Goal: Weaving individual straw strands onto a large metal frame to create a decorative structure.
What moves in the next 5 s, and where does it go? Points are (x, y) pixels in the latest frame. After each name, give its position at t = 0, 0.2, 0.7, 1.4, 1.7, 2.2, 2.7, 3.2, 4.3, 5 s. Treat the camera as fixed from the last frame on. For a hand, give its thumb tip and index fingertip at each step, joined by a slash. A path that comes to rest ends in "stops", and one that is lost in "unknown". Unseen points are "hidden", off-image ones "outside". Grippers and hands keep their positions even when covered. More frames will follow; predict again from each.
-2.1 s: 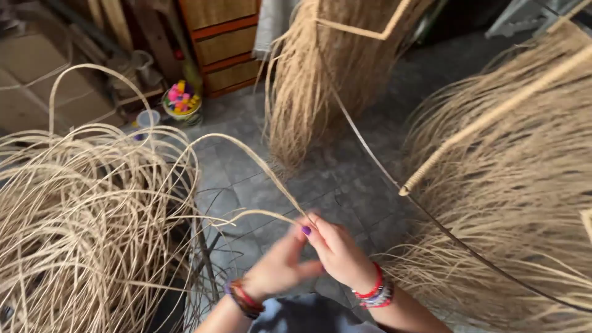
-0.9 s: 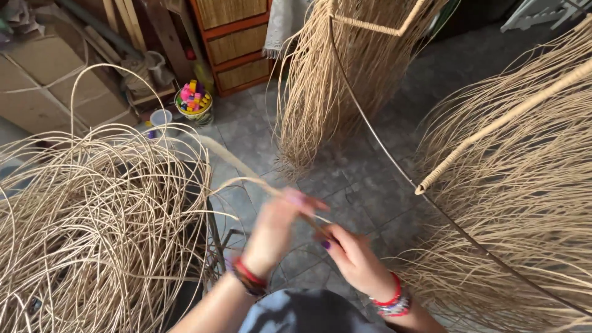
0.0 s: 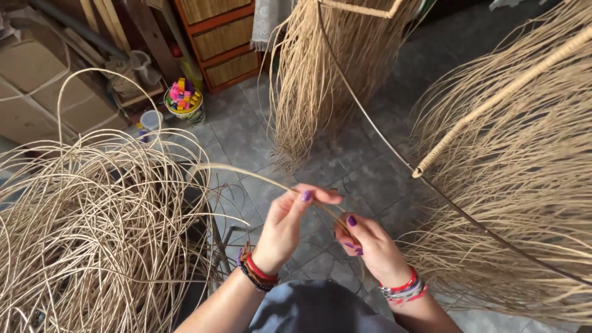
long straw strand: (319, 203) (307, 198) (354, 207) (393, 216) (377, 195) (389, 211) (417, 198) (401, 196) (398, 238) (415, 243)
left hand: (307, 191)/(328, 196) (290, 177)/(311, 185) (323, 179)/(342, 191) (397, 203)/(408, 207) (366, 177)/(381, 185) (375, 215)/(381, 212) (400, 181)/(395, 181) (352, 175)/(355, 169) (376, 254)/(398, 210) (383, 233)/(397, 232)
right hand: (346, 219)/(339, 238) (357, 224)/(352, 230) (393, 225)/(388, 231) (406, 219)/(399, 227) (396, 211)/(384, 211) (392, 213)/(390, 219) (454, 228)/(443, 226) (452, 239)/(449, 234) (418, 255)/(416, 250) (441, 263)/(434, 259)

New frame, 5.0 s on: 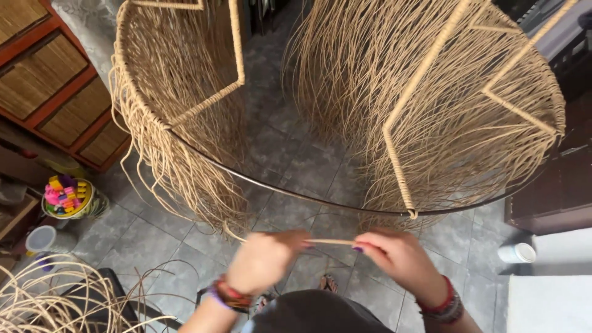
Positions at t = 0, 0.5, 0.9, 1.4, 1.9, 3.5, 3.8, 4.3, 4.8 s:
long straw strand: (330, 241) (335, 250) (327, 230) (325, 231) (305, 183) (357, 208) (358, 203) (361, 222) (351, 210)
left hand: (298, 250)/(310, 241) (329, 255)/(327, 252) (286, 231)/(294, 235) (293, 233)/(300, 217) (320, 219)/(312, 184) (249, 217)/(255, 216) (340, 218)/(334, 208) (339, 224)/(339, 206) (330, 224)/(339, 196)
right hand: (358, 248)/(353, 245) (338, 250)/(342, 249) (354, 233)/(361, 241) (375, 236)/(366, 244) (347, 196)/(339, 191) (372, 231)/(360, 240) (365, 229)/(357, 238) (359, 231)/(355, 237) (355, 230)/(348, 237)

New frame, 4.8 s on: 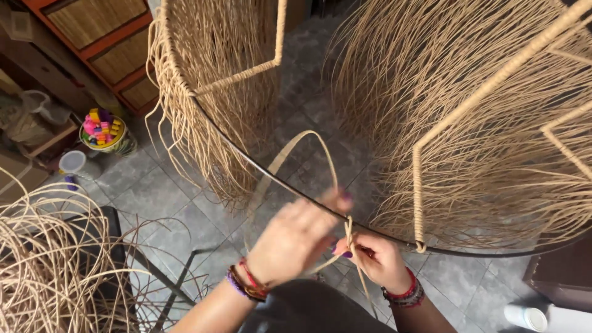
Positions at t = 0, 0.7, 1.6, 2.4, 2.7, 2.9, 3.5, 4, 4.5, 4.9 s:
large round metal frame with straw fringe: (398, 111) (398, 111) (398, 111) (398, 111) (398, 111) (398, 111) (377, 120) (362, 105) (359, 106) (352, 105)
long straw strand: (348, 227) (343, 240) (345, 242) (338, 240) (316, 245) (302, 251) (206, 187) (210, 178) (236, 218) (270, 201)
left hand: (321, 235)/(337, 210) (311, 247)/(319, 224) (339, 205)/(347, 216) (311, 209)/(324, 225) (292, 267)/(295, 291) (275, 258)/(275, 282) (195, 191)/(206, 209) (218, 200)/(237, 213) (249, 215)/(278, 212) (271, 227)/(287, 200)
right hand: (347, 248)/(338, 253) (333, 262)/(323, 263) (348, 264)/(352, 261) (338, 261)/(326, 258) (314, 268)/(314, 263) (326, 284)/(321, 268) (374, 255)/(375, 252) (307, 214)/(310, 196) (288, 196)/(293, 187) (286, 200)/(287, 181)

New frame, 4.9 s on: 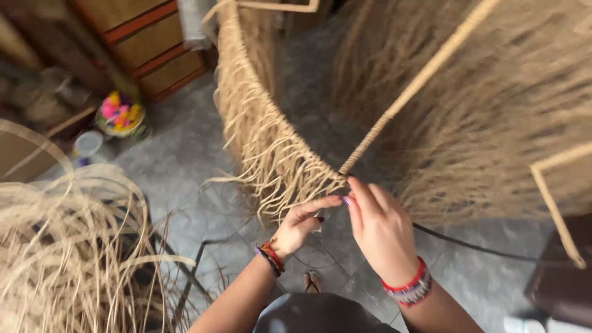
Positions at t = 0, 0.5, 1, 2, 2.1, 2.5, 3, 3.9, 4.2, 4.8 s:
large round metal frame with straw fringe: (421, 111) (449, 130) stops
long straw strand: (328, 199) (388, 241) stops
long straw strand: hidden hidden hidden outside (209, 280) (249, 291) (284, 316) (360, 332) outside outside
left hand: (317, 224)/(336, 199) (237, 298)/(245, 284) outside outside (265, 303)/(269, 323) (204, 329)/(231, 310) (230, 302)/(247, 326) outside (437, 328)/outside (469, 317)/(476, 307)
right hand: (348, 199)/(350, 181) (291, 302)/(273, 287) outside (251, 305)/(224, 283) (235, 315)/(214, 292) (302, 281)/(297, 282) (336, 325)/outside outside outside outside

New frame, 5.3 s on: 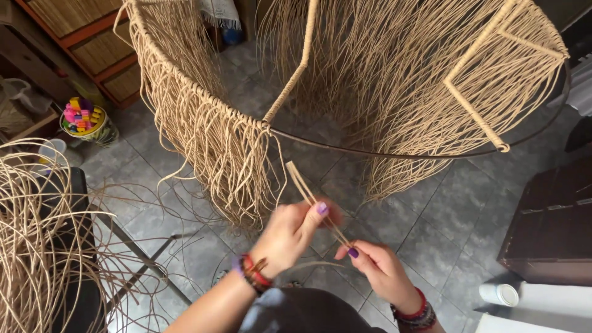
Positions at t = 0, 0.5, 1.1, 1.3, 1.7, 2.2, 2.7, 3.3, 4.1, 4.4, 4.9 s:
long straw strand: (333, 227) (340, 227) (336, 226) (332, 239) (319, 221) (327, 219) (320, 207) (299, 191) (323, 152) (351, 178) (337, 138)
left hand: (326, 208)/(328, 223) (273, 230)/(290, 222) (279, 238)/(293, 229) (311, 254)/(310, 209) (272, 236)/(271, 216) (287, 233)/(293, 213) (258, 207)/(281, 198) (247, 179)/(260, 175) (336, 172)/(331, 171) (349, 222)/(339, 224) (350, 155)/(340, 136)
right hand: (352, 249)/(339, 260) (393, 248)/(377, 241) (387, 241)/(379, 243) (362, 244)/(360, 244) (373, 232)/(364, 230) (365, 224)/(360, 225) (368, 212)/(361, 225) (356, 210)/(352, 216) (351, 158)/(351, 138) (358, 200)/(353, 205) (358, 186)/(355, 179)

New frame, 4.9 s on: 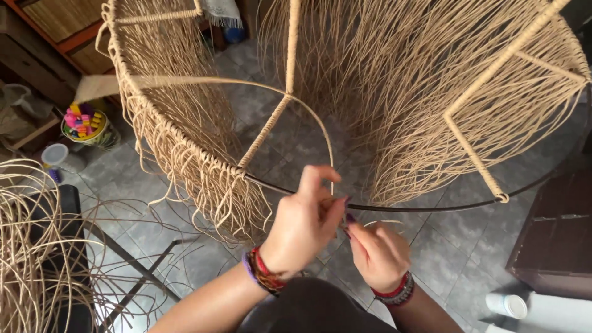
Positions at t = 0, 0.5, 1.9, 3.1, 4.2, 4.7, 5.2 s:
long straw strand: (331, 180) (339, 218) (323, 215) (318, 219) (302, 205) (277, 216) (196, 191)
left hand: (344, 205)/(334, 184) (258, 234)/(253, 234) (241, 214)/(249, 202) (307, 222)/(317, 208) (264, 176)/(282, 190) (250, 244)/(260, 265) (184, 202)/(198, 213)
right hand: (354, 231)/(351, 223) (344, 225)/(334, 234) (327, 227)/(319, 233) (329, 241)/(325, 218) (314, 231)/(306, 225) (300, 237)/(299, 225) (306, 208)/(313, 205)

